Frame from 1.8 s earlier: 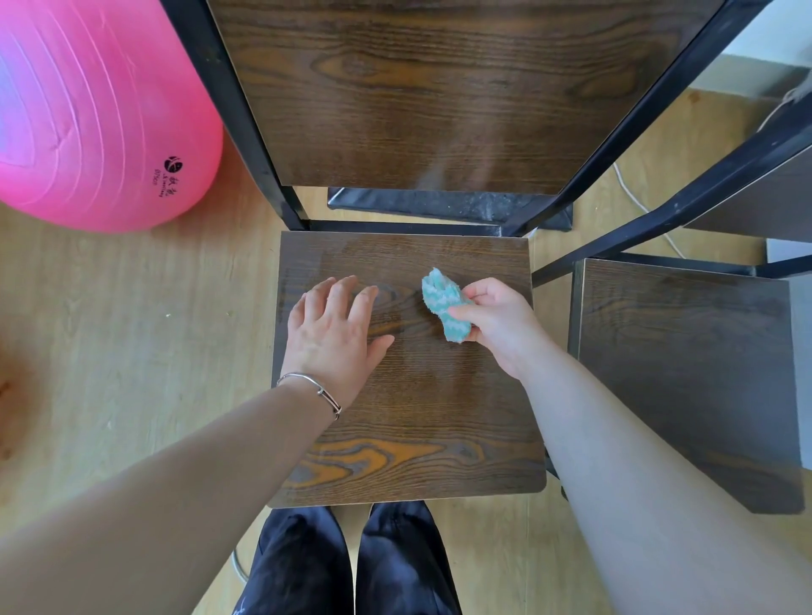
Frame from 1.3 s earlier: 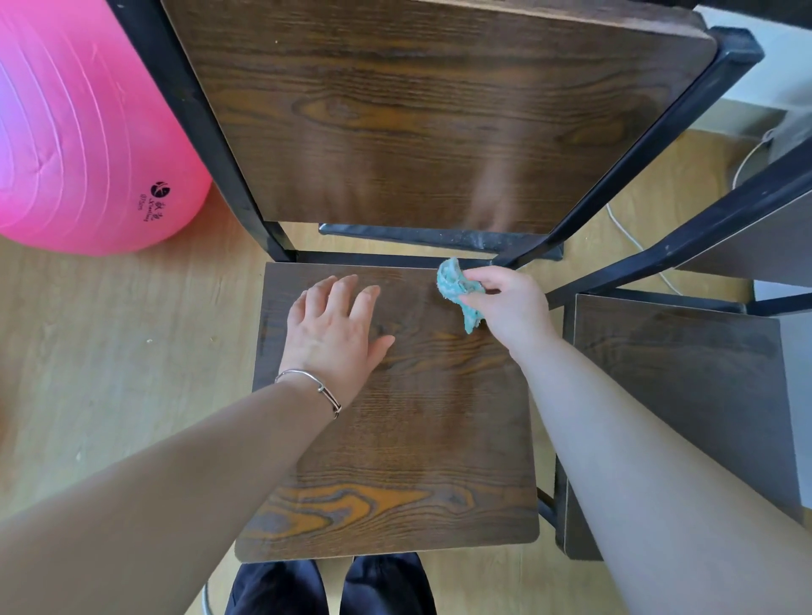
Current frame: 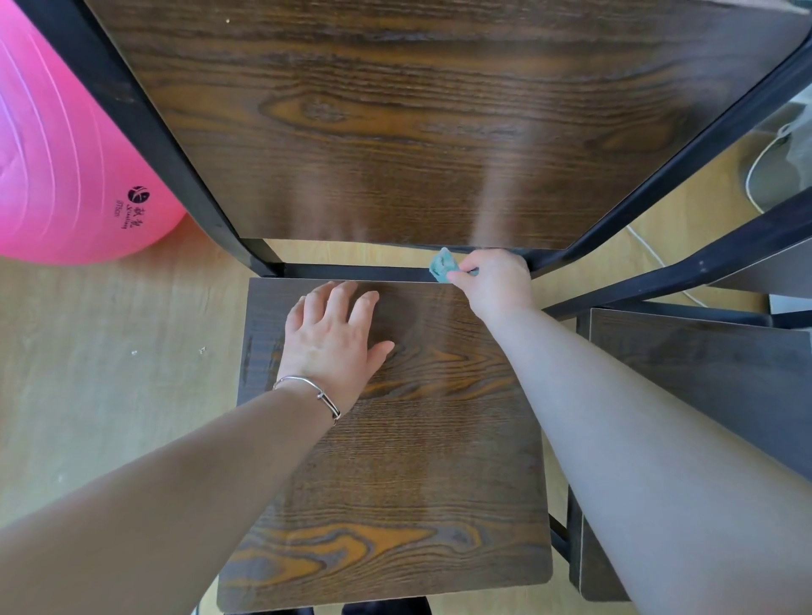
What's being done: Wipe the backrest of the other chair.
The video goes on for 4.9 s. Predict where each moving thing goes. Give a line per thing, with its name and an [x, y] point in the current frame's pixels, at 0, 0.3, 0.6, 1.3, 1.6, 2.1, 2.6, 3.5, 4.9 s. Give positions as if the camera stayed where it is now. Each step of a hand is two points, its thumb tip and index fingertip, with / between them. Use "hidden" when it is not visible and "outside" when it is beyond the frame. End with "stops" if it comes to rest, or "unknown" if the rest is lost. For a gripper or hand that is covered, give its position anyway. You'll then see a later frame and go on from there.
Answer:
small teal cleaning cloth: [445, 266] [444, 266] [377, 267] [308, 272] [317, 346] [247, 276] [256, 317] [381, 359] [304, 515]
left hand: [389, 335]/[371, 285] [370, 335]/[350, 285] [328, 340]/[305, 292] [279, 346]/[253, 299] [257, 367]/[233, 319] [206, 367]/[182, 317] [174, 382]/[152, 330] [233, 410]/[217, 353] [263, 506]/[245, 445]
right hand: [453, 266]/[466, 279] [450, 272]/[467, 279] [382, 267]/[393, 273] [318, 277]/[318, 278] [324, 355]/[329, 360] [264, 287]/[266, 280] [265, 333]/[268, 316] [390, 376]/[390, 361] [318, 528]/[308, 506]

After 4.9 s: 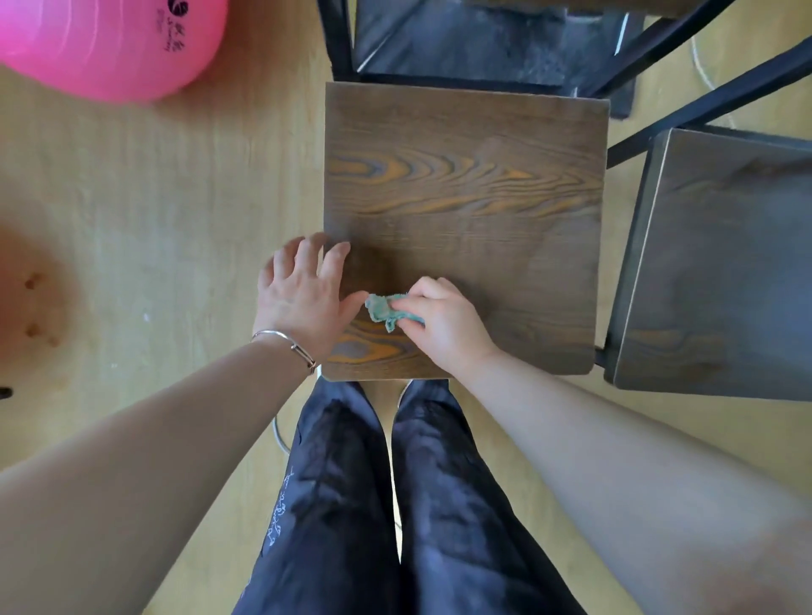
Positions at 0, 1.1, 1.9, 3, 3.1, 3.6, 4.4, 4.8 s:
small teal cleaning cloth: [388, 311] [504, 174] [576, 154] [398, 342] [407, 337] [579, 215] [499, 310] [480, 332]
left hand: [360, 293]/[338, 245] [424, 215]/[403, 168] [455, 222]/[433, 178] [391, 315]/[383, 262] [408, 307]/[399, 254] [511, 244]/[500, 194] [426, 312]/[425, 259] [425, 331]/[425, 280]
right hand: [400, 321]/[391, 303] [504, 194]/[511, 174] [582, 172]/[581, 154] [418, 357]/[410, 352] [430, 344]/[418, 336] [593, 229]/[586, 215] [501, 330]/[503, 314] [487, 352]/[489, 335]

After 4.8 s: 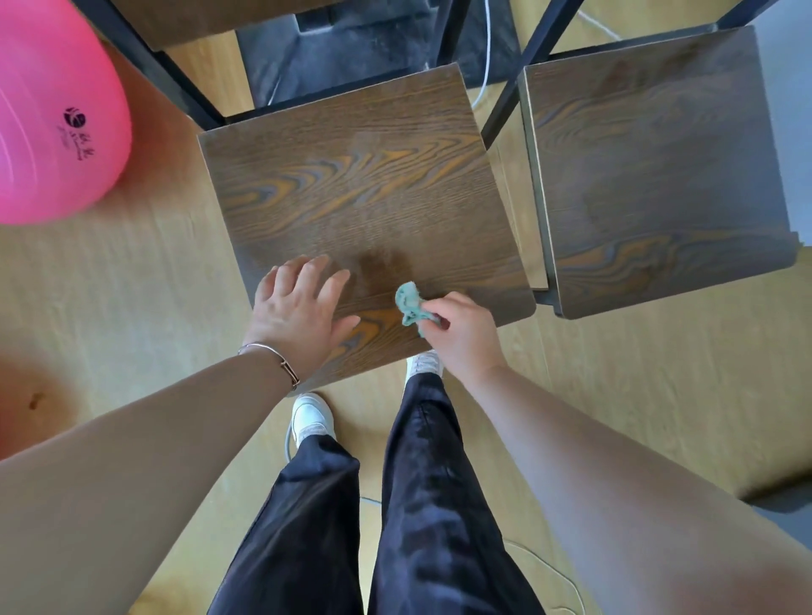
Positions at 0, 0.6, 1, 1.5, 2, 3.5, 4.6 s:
small teal cleaning cloth: [412, 306] [525, 269] [455, 291] [361, 317] [545, 274] [273, 373] [345, 181]
left hand: [352, 319]/[338, 273] [424, 269]/[412, 223] [354, 303]/[338, 258] [308, 340]/[290, 295] [398, 292]/[385, 245] [211, 371]/[186, 328] [281, 272]/[255, 232]
right hand: [425, 322]/[423, 306] [530, 282]/[531, 267] [458, 309]/[462, 291] [362, 332]/[370, 319] [544, 288]/[552, 281] [279, 389]/[277, 373] [354, 187]/[351, 172]

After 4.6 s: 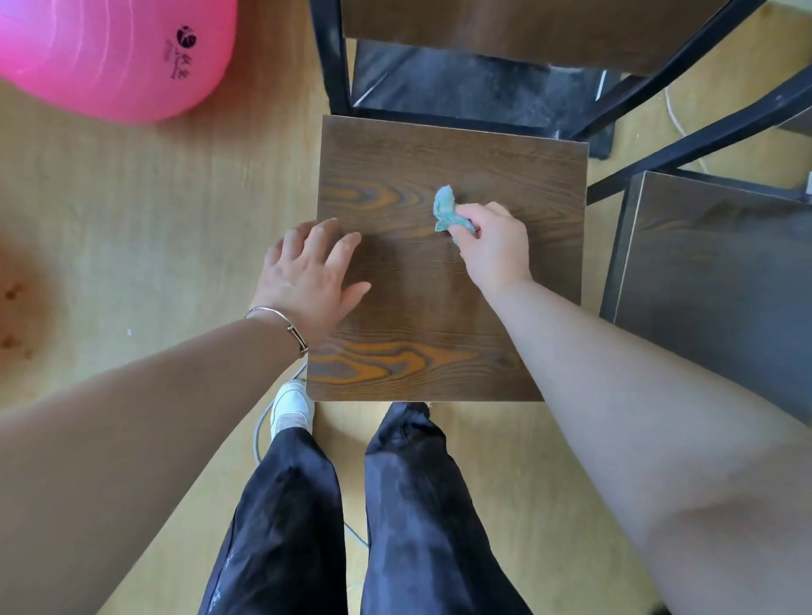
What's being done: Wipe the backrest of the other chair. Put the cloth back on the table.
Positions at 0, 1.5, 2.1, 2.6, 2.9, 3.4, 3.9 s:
small teal cleaning cloth: [448, 213] [379, 393] hidden hidden hidden hidden hidden
left hand: [363, 282]/[350, 233] [274, 390]/[265, 296] unknown
right hand: [456, 223]/[456, 207] [392, 416]/[391, 387] unknown

